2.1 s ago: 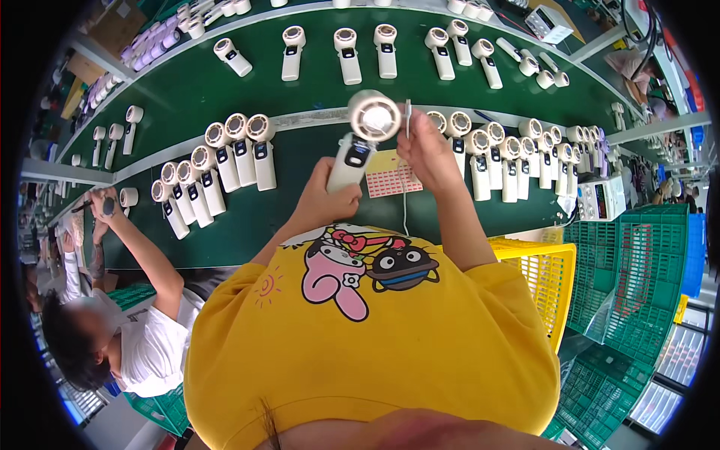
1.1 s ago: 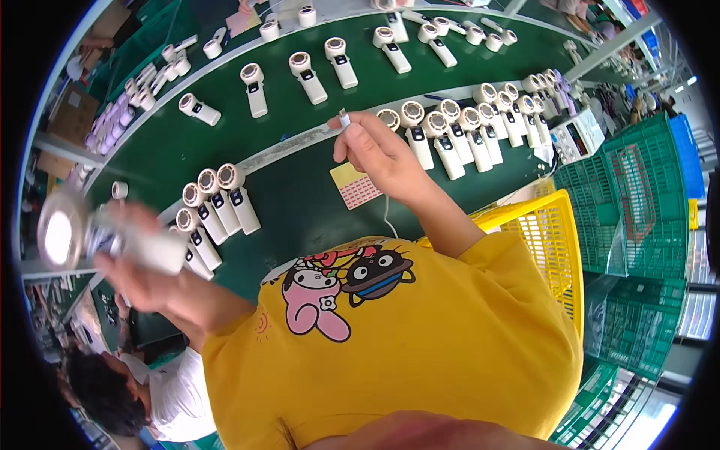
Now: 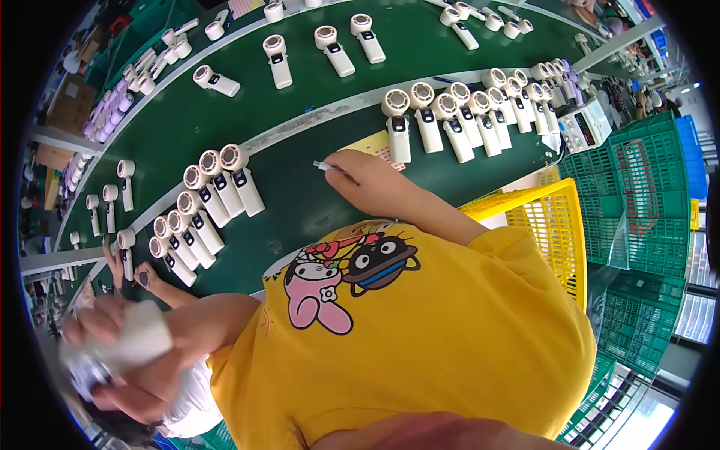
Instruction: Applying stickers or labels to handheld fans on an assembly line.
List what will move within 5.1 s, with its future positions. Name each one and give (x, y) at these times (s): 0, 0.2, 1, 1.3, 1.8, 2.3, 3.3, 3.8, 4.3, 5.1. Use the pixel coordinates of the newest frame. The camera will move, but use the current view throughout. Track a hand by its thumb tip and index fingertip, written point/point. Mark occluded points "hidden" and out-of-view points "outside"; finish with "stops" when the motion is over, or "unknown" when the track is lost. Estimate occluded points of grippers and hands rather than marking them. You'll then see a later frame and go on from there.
cream handheld fan: (112, 351) (133, 227) (386, 137) stops
cream handheld fan: (241, 178) (241, 178) (241, 178) (243, 178) (288, 180) (311, 162) (333, 160) (361, 149) (363, 137) (363, 137)
cream handheld fan: (367, 38) (367, 38) (367, 38) (367, 38) (367, 38) (367, 38) (367, 38) (367, 38) (367, 38) (437, 14)
white charging cable: (322, 165) (350, 163) (391, 193) (349, 203) (335, 189) (350, 101) (371, 92) (385, 174) (342, 150) (289, 194)
left hand: (112, 396)/(76, 349) (137, 243)/(135, 201) (367, 157)/(360, 154) (252, 177)/(247, 182) (309, 189)/(297, 191) (328, 200)/(305, 181) (346, 205)/(335, 187) (361, 172)/(356, 174) (384, 201)/(385, 202) (306, 198)/(316, 206)
right hand: (342, 174)/(341, 172) (359, 173)/(359, 175) (399, 201)/(398, 202) (358, 209)/(359, 211) (342, 196)/(342, 205) (351, 113)/(335, 105) (362, 118)/(355, 99) (392, 181)/(392, 182) (355, 154)/(348, 151) (429, 43)/(438, 50)

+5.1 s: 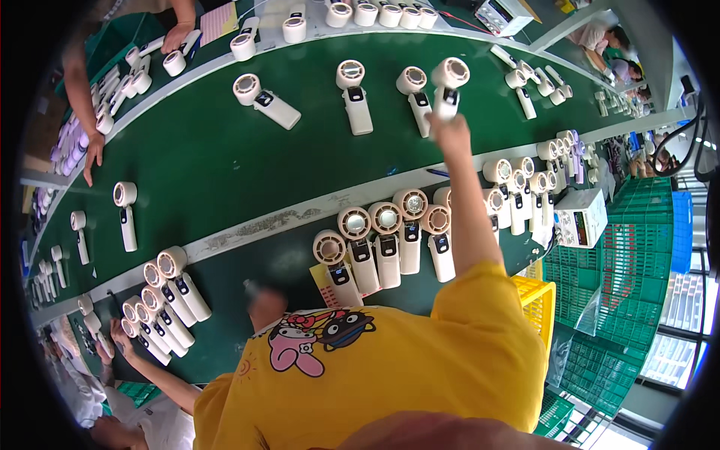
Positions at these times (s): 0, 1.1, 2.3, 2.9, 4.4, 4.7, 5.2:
cream handheld fan: (448, 90) (252, 298) outside outside outside outside outside
cream handheld fan: (266, 101) (266, 101) (333, 330) (307, 371) stops
white charging cable: (251, 288) (249, 288) (234, 359) (224, 403) (230, 408) stops
left hand: (269, 294)/(279, 302) (263, 288)/(276, 279) (269, 375)/(252, 343) (264, 414)/(236, 390) (272, 416)/(246, 396) (274, 418)/(247, 397) (275, 415)/(245, 390)
right hand: (427, 117)/(436, 125) (330, 109)/(341, 103) (328, 374)/(319, 340) (318, 411)/(302, 385) (309, 410)/(287, 395) (306, 411)/(283, 402) (305, 413)/(281, 410)

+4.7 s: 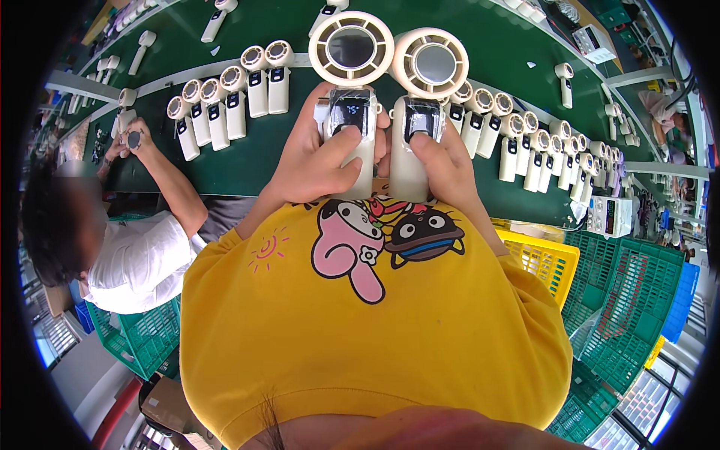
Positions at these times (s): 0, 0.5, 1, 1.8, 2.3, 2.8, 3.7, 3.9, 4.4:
cream handheld fan: (351, 105) (355, 107) (355, 107) (354, 102) (355, 99) (347, 93) (341, 89) stops
cream handheld fan: (422, 112) (421, 114) (422, 114) (417, 111) hidden hidden (377, 96) (372, 92) (372, 94)
white charging cable: (321, 110) (323, 112) (326, 112) (325, 110) (326, 109) (321, 99) (316, 88) (317, 82) (320, 84)

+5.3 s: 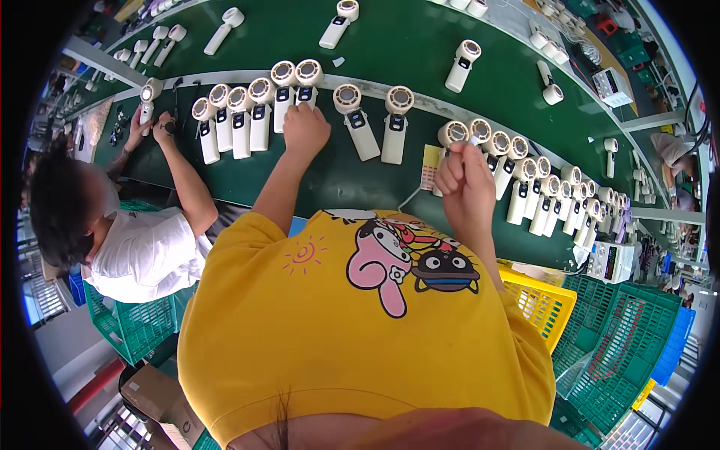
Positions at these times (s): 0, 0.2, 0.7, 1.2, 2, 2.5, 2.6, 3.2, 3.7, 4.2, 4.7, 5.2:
cream handheld fan: (356, 121) (356, 121) (356, 121) (356, 121) (356, 121) (356, 121) (356, 121) (356, 121) (356, 121) (356, 121) (356, 121) (399, 96)
cream handheld fan: (306, 90) (308, 90) (426, 142) (466, 150) (60, 222) (448, 154) (466, 176) (477, 159) (484, 152) (136, 152) (517, 77) (493, 55)
white charging cable: (466, 146) (473, 152) (471, 114) (503, 131) (429, 129) (429, 157) (425, 169) (435, 167) (416, 175) (432, 155) (503, 191) (457, 165)
left hand: (318, 114)/(307, 113) (315, 107)/(302, 110) (392, 175)/(375, 158) (415, 199)/(408, 160) (117, 356)/(82, 334) (382, 156)/(412, 126) (384, 178)/(423, 141) (395, 182)/(417, 115) (391, 166)/(410, 115) (111, 210)/(88, 139) (462, 96)/(464, 91) (370, 124)/(360, 128)
right hand: (467, 151)/(452, 147) (468, 157)/(448, 155) (471, 125)/(453, 114) (494, 139)/(469, 119) (434, 151)/(430, 150) (430, 169)/(429, 177) (429, 177)/(427, 187) (435, 178)/(434, 184) (428, 181)/(424, 181) (422, 159)/(417, 162) (501, 203)/(494, 201) (460, 173)/(454, 175)

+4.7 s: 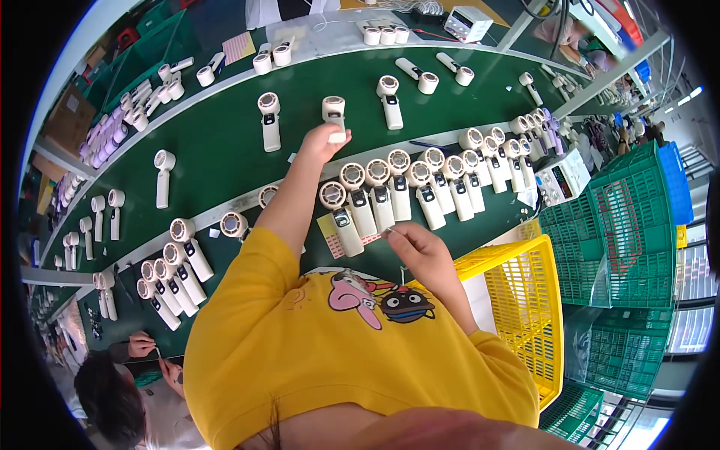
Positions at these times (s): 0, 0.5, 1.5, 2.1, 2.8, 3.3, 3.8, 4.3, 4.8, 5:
cream handheld fan: (236, 228) (239, 236) (276, 312) (122, 372) (140, 426) (151, 415) (172, 396) (213, 358) (209, 351) (212, 346)
cream handheld fan: (334, 118) (277, 143) (277, 143) (277, 143) (277, 143) hidden hidden hidden hidden hidden
white charging cable: (388, 231) (335, 237) hidden (315, 227) (291, 257) (282, 272) (283, 268) (285, 275) (279, 281) (283, 282)
left hand: (321, 155)/(322, 146) (263, 236)/(257, 244) (305, 288)/(289, 261) (129, 376)/(99, 323) unknown
right hand: (391, 244)/(387, 243) (340, 244)/(339, 246) (347, 201)/(317, 207) (317, 237)/(310, 229) (295, 270)/(300, 258) (290, 277)/(297, 273) (288, 278)/(293, 273) (293, 276)/(299, 282) (284, 290)/(294, 291) (285, 288)/(291, 290)

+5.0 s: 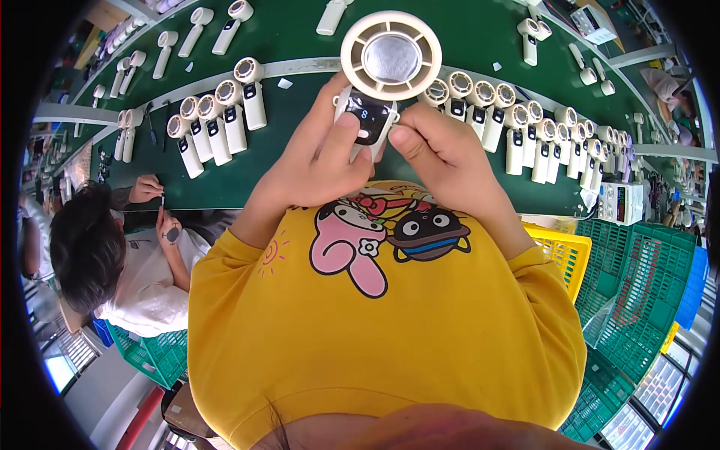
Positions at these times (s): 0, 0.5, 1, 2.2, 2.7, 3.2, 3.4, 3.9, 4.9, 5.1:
cream handheld fan: (377, 96) (376, 102) (110, 256) (502, 31) stops
cream handheld fan: (381, 88) (381, 88) (381, 88) (366, 88) (395, 111) (410, 115) (301, 79) (89, 282) (377, 113) (379, 115)
white charging cable: (395, 127) (394, 131) (400, 127) (436, 130) (439, 70) (461, 75) (420, 89) (373, 124) (394, 139) (395, 143)
left hand: (356, 144)/(368, 70) (359, 152)/(375, 89) (107, 324)/(73, 266) (366, 114)/(348, 112) (375, 161)/(356, 139) (402, 167)/(396, 133) (282, 83)/(300, 49) unknown
right hand: (396, 135)/(398, 141) (399, 141)/(399, 151) (402, 138)/(399, 145) (437, 137)/(432, 144) (446, 80)/(426, 77) (461, 81)/(435, 66) (432, 92)/(405, 75) (378, 134)/(375, 139) (396, 146)/(404, 166) (397, 154)/(392, 155)

